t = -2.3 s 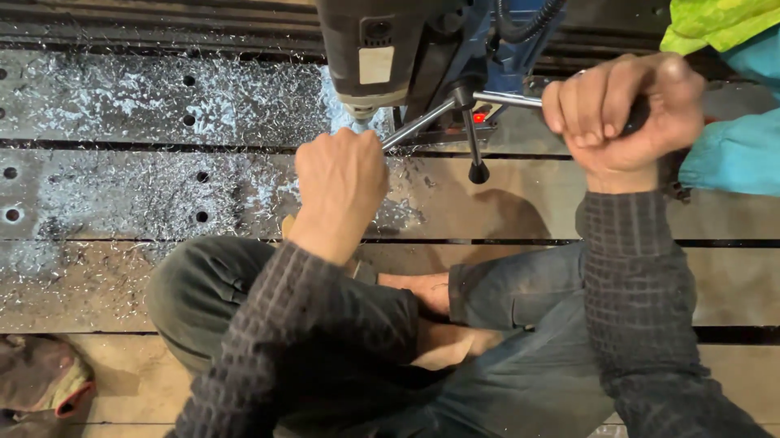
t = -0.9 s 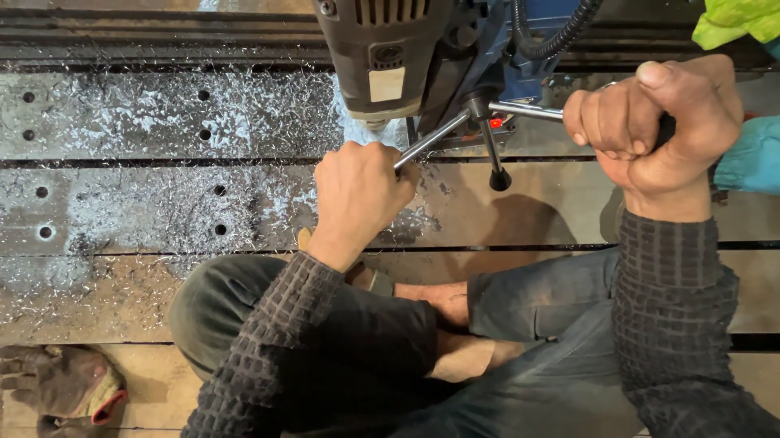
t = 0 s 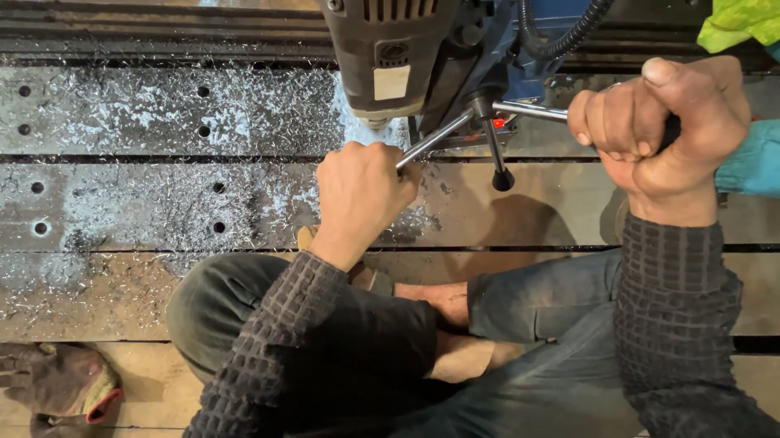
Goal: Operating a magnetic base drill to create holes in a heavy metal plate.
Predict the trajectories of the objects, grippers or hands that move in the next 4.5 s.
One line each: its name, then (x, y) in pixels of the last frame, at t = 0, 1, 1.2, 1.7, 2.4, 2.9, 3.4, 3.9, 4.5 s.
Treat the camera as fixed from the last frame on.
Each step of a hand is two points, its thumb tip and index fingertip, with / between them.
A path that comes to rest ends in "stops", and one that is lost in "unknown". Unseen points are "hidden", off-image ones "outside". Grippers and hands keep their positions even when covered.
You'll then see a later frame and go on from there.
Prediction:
right hand: (668, 71)/(669, 151) (662, 66)/(663, 155) (662, 61)/(660, 146) (664, 57)/(662, 151) (661, 57)/(664, 150) (660, 56)/(663, 149) (655, 55)/(660, 151) stops

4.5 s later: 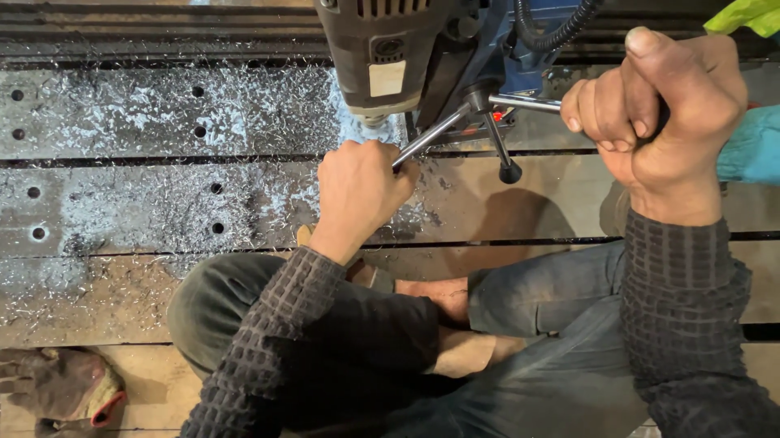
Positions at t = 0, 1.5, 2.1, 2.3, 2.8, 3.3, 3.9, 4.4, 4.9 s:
left hand: (413, 164)/(393, 166) (412, 173)/(389, 175) (412, 177)/(391, 179) stops

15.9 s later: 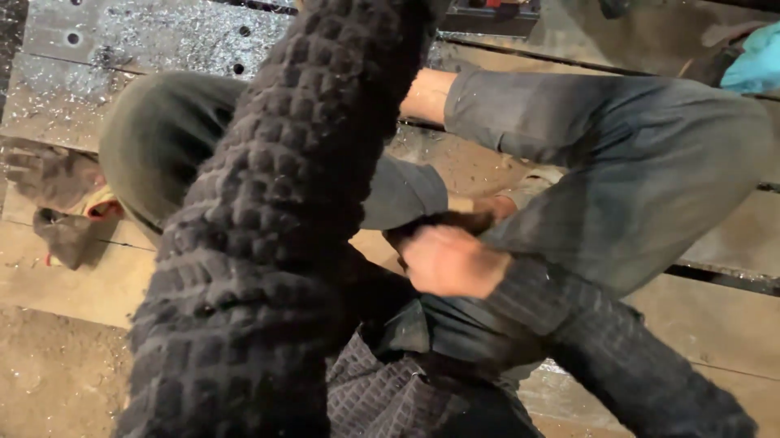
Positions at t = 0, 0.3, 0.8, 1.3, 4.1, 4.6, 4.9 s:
right hand: (415, 267)/(413, 262) (384, 247)/(387, 231) (519, 312)/(487, 300) (599, 219)/(587, 211) (545, 55)/outside (671, 4)/outside outside

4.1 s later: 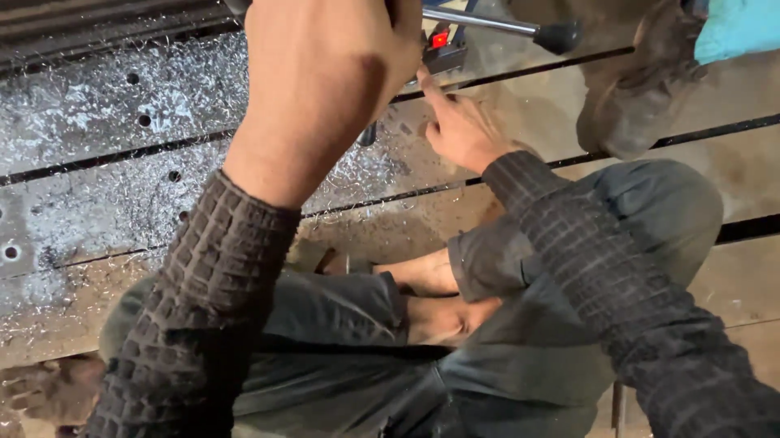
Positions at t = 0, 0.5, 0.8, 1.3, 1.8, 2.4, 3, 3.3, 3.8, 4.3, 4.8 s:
three-spoke drill feed handle: hidden (389, 58) (409, 34) (389, 35) (411, 23) (414, 22) (411, 24) (414, 23) (411, 26) (408, 27) (399, 35)
right hand: (432, 128)/(423, 66) (502, 112)/(501, 82) (717, 6)/outside (502, 38)/(519, 5) (483, 96)/(509, 87) (469, 90)/(491, 97) (469, 87)/(490, 95) (470, 86)/(492, 97) (469, 88)/(487, 95) (467, 88)/(488, 97) (464, 90)/(488, 103)

